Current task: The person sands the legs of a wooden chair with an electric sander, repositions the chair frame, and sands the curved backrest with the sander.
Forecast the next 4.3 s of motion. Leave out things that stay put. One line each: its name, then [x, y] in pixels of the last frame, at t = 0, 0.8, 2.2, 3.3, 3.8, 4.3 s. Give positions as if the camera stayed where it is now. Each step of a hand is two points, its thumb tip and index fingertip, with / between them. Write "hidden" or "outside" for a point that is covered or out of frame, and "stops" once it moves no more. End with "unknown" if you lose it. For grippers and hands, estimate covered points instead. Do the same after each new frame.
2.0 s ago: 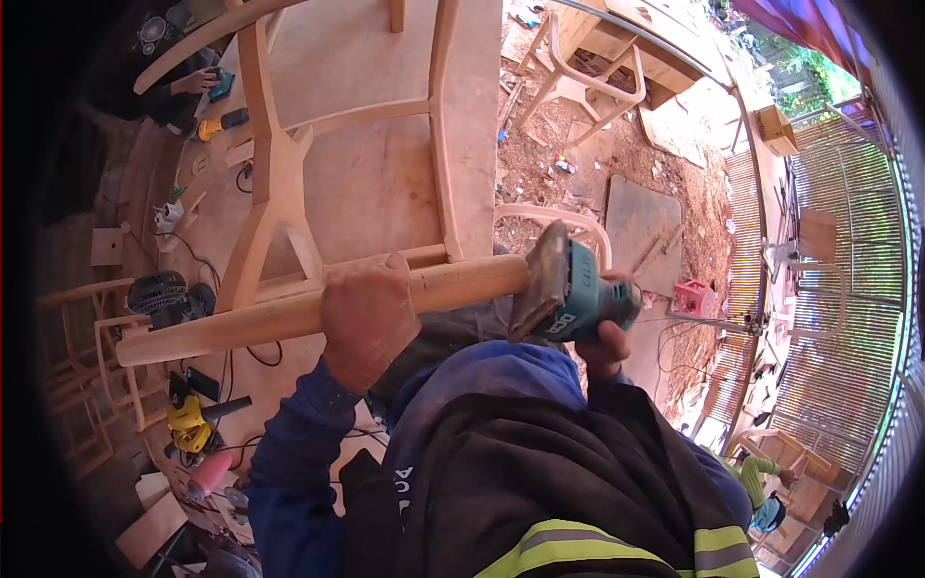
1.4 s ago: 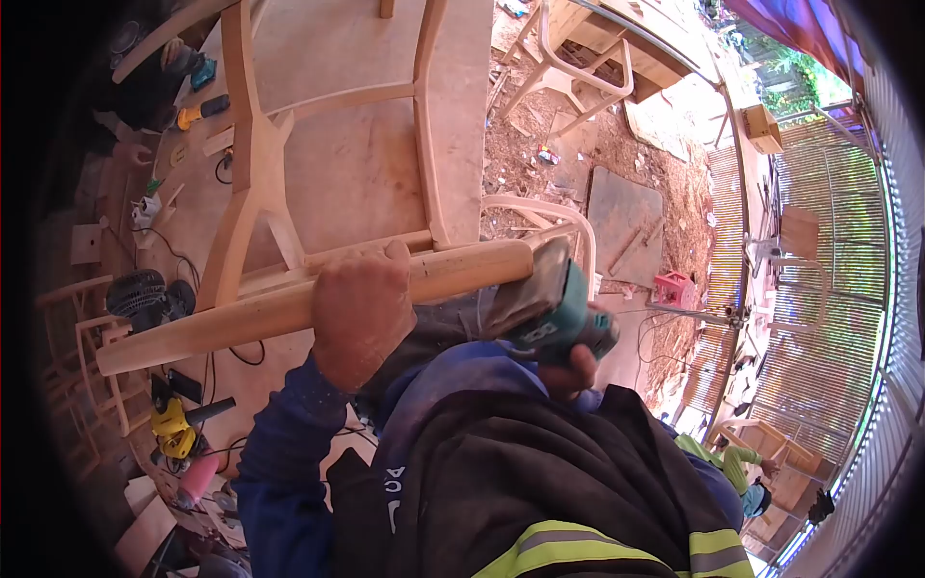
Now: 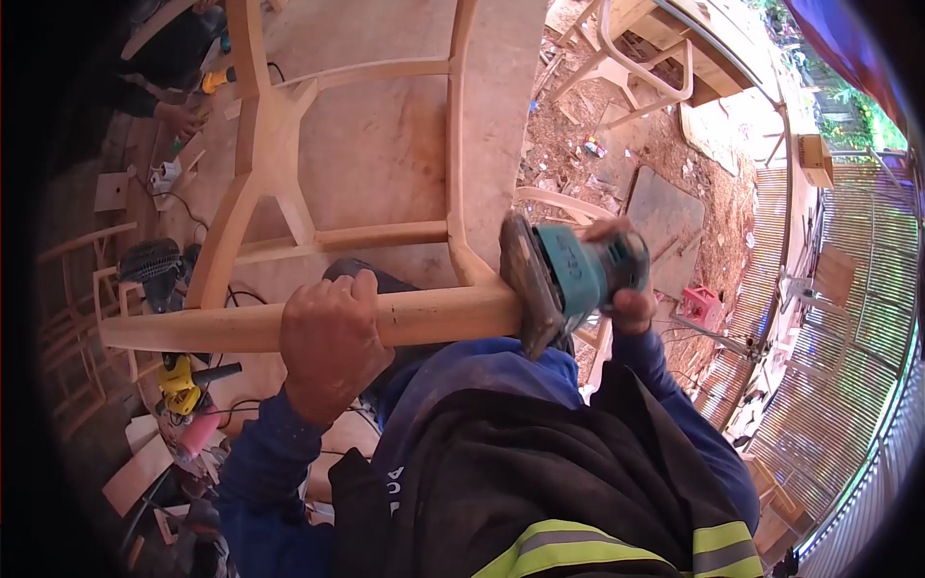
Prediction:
teal electric palm sander: [569, 275] [474, 234] [460, 299] [511, 392] [526, 291] [512, 227]
wooden chair frame with curved backrest: [269, 144] [273, 140] [258, 164] [266, 145] [269, 150] [281, 127]
left hand: [361, 320]/[360, 307] [359, 314]/[352, 306] [349, 314]/[343, 300] [347, 314]/[357, 273] [348, 312]/[346, 293] [349, 300]/[335, 283]
right hand: [623, 300]/[593, 232] [495, 197]/[428, 183] [461, 307]/[443, 175] [485, 420]/[546, 433] [559, 317]/[557, 205] [531, 228]/[516, 181]

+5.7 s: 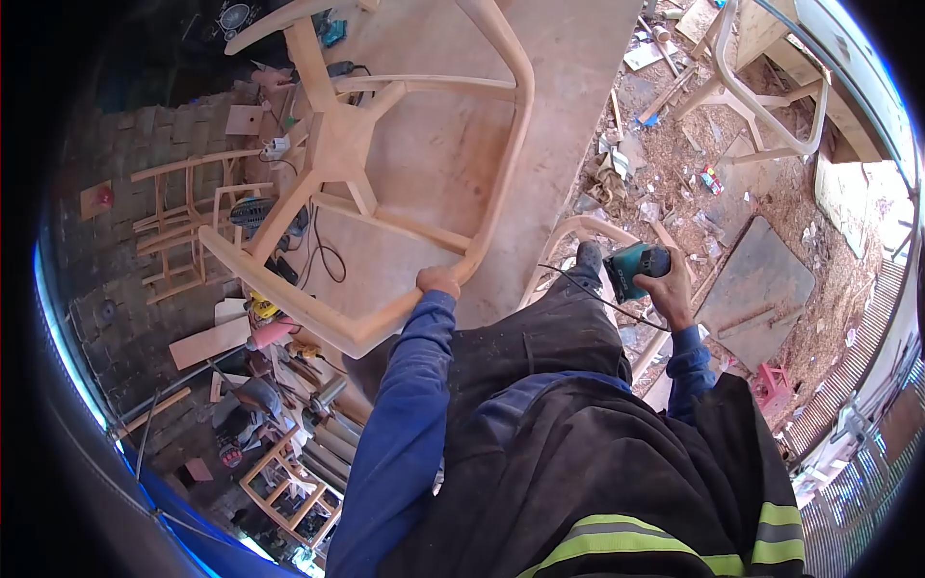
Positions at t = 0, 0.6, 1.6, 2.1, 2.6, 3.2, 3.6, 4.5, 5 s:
teal electric palm sander: [633, 269] [566, 257] [489, 329] [431, 322] [397, 317] [415, 321] stops
wooden chair frame with curved backrest: [340, 142] [346, 141] [337, 155] [337, 155] [337, 155] [337, 155] [337, 155] [334, 150] [336, 162]
left hand: [450, 285]/[447, 282] [480, 274]/[479, 271] [478, 411]/[470, 375] [345, 388]/[348, 392] [372, 414]/[368, 412] [385, 393]/[376, 385] [381, 386]/[373, 377] [316, 303]/[318, 297] [397, 384]/[383, 376]
right hand: [640, 277]/[659, 250] [576, 277]/[585, 230] [500, 343]/[492, 304] [430, 338]/[426, 307] [405, 329]/[386, 299] [429, 335]/[435, 323] [433, 333]/[436, 315] [418, 12]/outside [513, 29]/[531, 5]

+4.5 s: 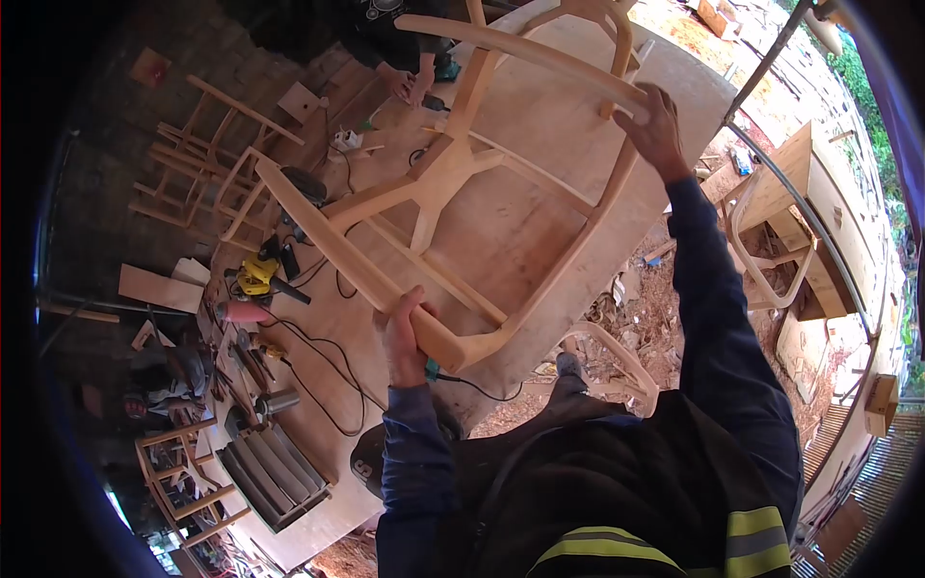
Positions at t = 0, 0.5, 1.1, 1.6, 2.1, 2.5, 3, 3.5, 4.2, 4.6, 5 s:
wooden chair frame with curved backrest: [441, 171] [451, 180] [535, 204] [535, 208] [521, 209] [562, 214] [604, 192] [549, 164] [495, 168] [481, 174] [467, 167]
left hand: [412, 289]/[401, 287] [459, 401]/[441, 390] [497, 363]/[485, 359] [496, 366]/[431, 345] [511, 368]/[462, 331] [479, 262]/[467, 247] [542, 292]/[532, 302] [524, 345]/[528, 341] [482, 291]/[470, 272] [269, 207]/[243, 201] [285, 259]/[252, 253]
right hand: [618, 115]/[643, 86] [678, 165]/[686, 154] [734, 223]/[736, 213] [638, 332]/[632, 345] [524, 383]/[521, 388] [623, 379]/[616, 381] [784, 286]/[770, 287] [770, 112]/[759, 109] [641, 63]/[635, 59] [673, 196]/[688, 142] [688, 137]/[682, 85]

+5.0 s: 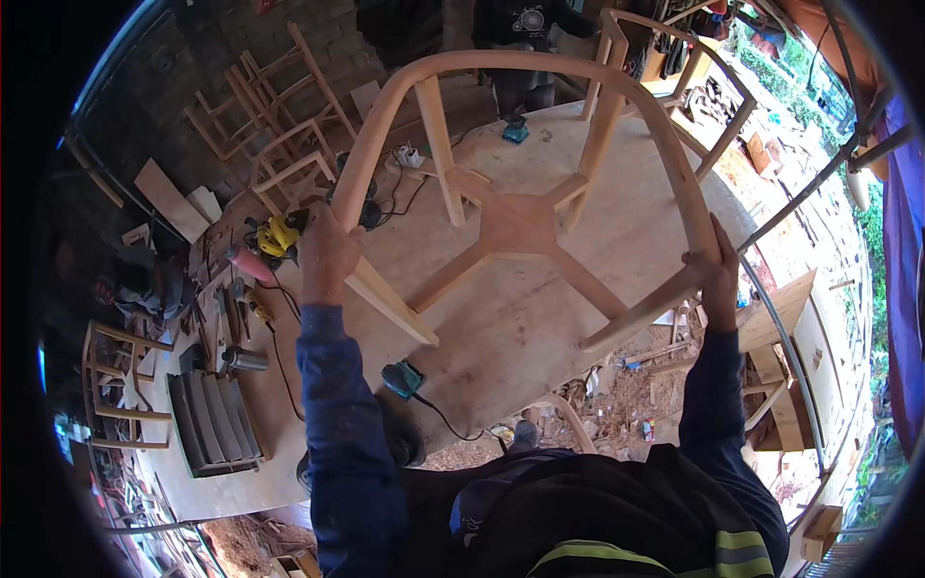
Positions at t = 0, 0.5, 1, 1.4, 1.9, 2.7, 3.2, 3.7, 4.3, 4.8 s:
teal electric palm sander: [402, 379] [402, 379] [402, 379] [402, 379] [402, 379] [402, 379] [402, 379] [363, 354] [298, 308] [321, 155]
wooden chair frame with curved backrest: [517, 224] [503, 233] [505, 238] [505, 238] [505, 238] [505, 238] [497, 230] [479, 231] [510, 226] [518, 229]
left hand: [358, 229]/[328, 209] [382, 301]/[328, 255] [304, 313]/[290, 291] [319, 389]/[299, 385] [322, 394]/[299, 391] [359, 357]/[338, 354] [395, 397]/[379, 396] [417, 374]/[395, 374] [318, 308]/[286, 299] [329, 175]/[308, 130]
right hand: [700, 253]/[708, 214] [785, 275]/[792, 226] [642, 473]/[636, 445] [635, 462]/[628, 437] [641, 460]/[633, 437] [892, 212]/[884, 160] [672, 162]/[684, 160] [679, 195]/[675, 146] [674, 182]/[680, 150] [670, 183]/[679, 153]

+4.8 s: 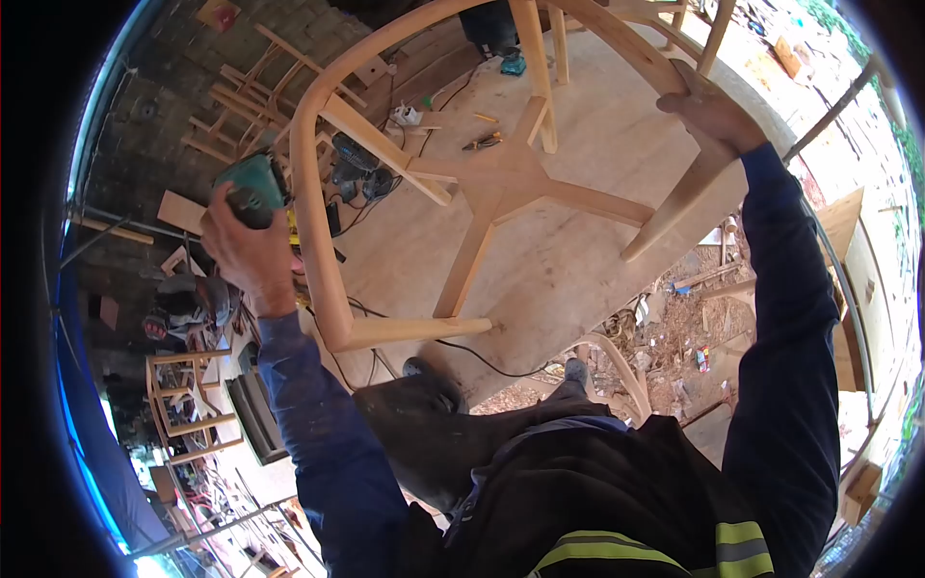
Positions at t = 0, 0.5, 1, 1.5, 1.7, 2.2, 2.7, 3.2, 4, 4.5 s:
teal electric palm sander: [252, 194] [269, 158] [251, 189] [231, 232] [237, 251] [245, 279] [245, 281] [231, 313] hidden [112, 245]
wooden chair frame with curved backrest: [503, 179] [489, 171] [512, 180] [513, 189] [470, 165] [475, 205] [475, 187] [485, 207] stops
left hand: [266, 207]/[228, 182] [307, 227]/[300, 209] [298, 220]/[258, 229] [286, 246]/[251, 255] [292, 255]/[258, 265] [294, 261]/[264, 274] [293, 266]/[263, 283] [280, 300]/[258, 338] unknown
right hand: [662, 101]/[671, 62] [683, 106]/[692, 84] [696, 118]/[708, 90] [681, 128]/[696, 97] [554, 37]/outside [434, 58]/[419, 56] [421, 53]/[413, 48] [417, 51]/[412, 46] [416, 77]/[418, 65] [405, 77]/[417, 69]

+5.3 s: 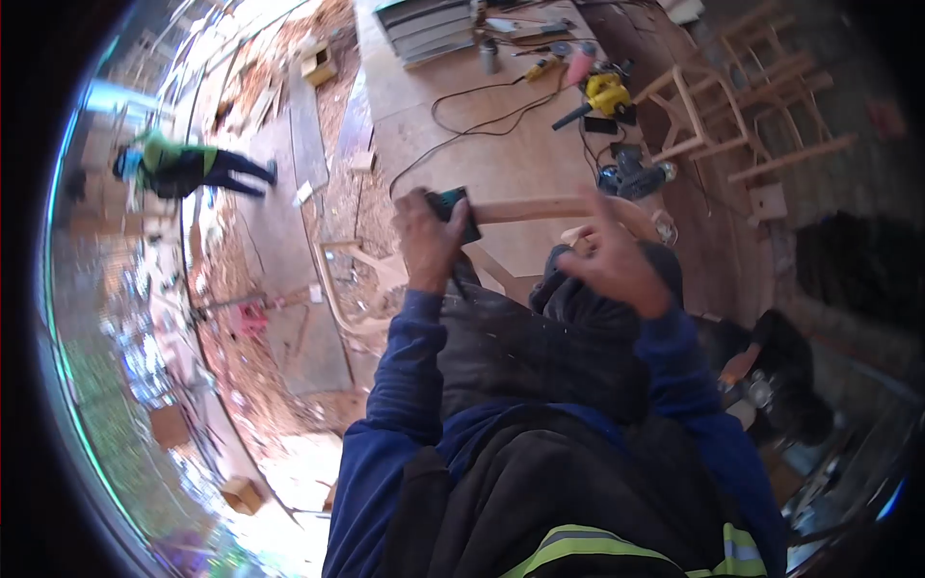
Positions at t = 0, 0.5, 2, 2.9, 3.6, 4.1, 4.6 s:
teal electric palm sander: [449, 215] hidden [548, 196] [525, 195] [439, 212] [459, 201] [615, 203]
left hand: [463, 203]/[427, 194] [421, 191]/[419, 183] [532, 175]/[542, 171] [507, 163]/[504, 153] [421, 182]/[417, 173] [440, 175]/[422, 163] [607, 167]/[607, 163]
right hand: [570, 252]/[581, 189] [439, 237]/[417, 196] [546, 217]/[531, 172] [520, 194]/[509, 160] [423, 216]/[419, 179] [445, 206]/[441, 168] [613, 204]/[613, 166]

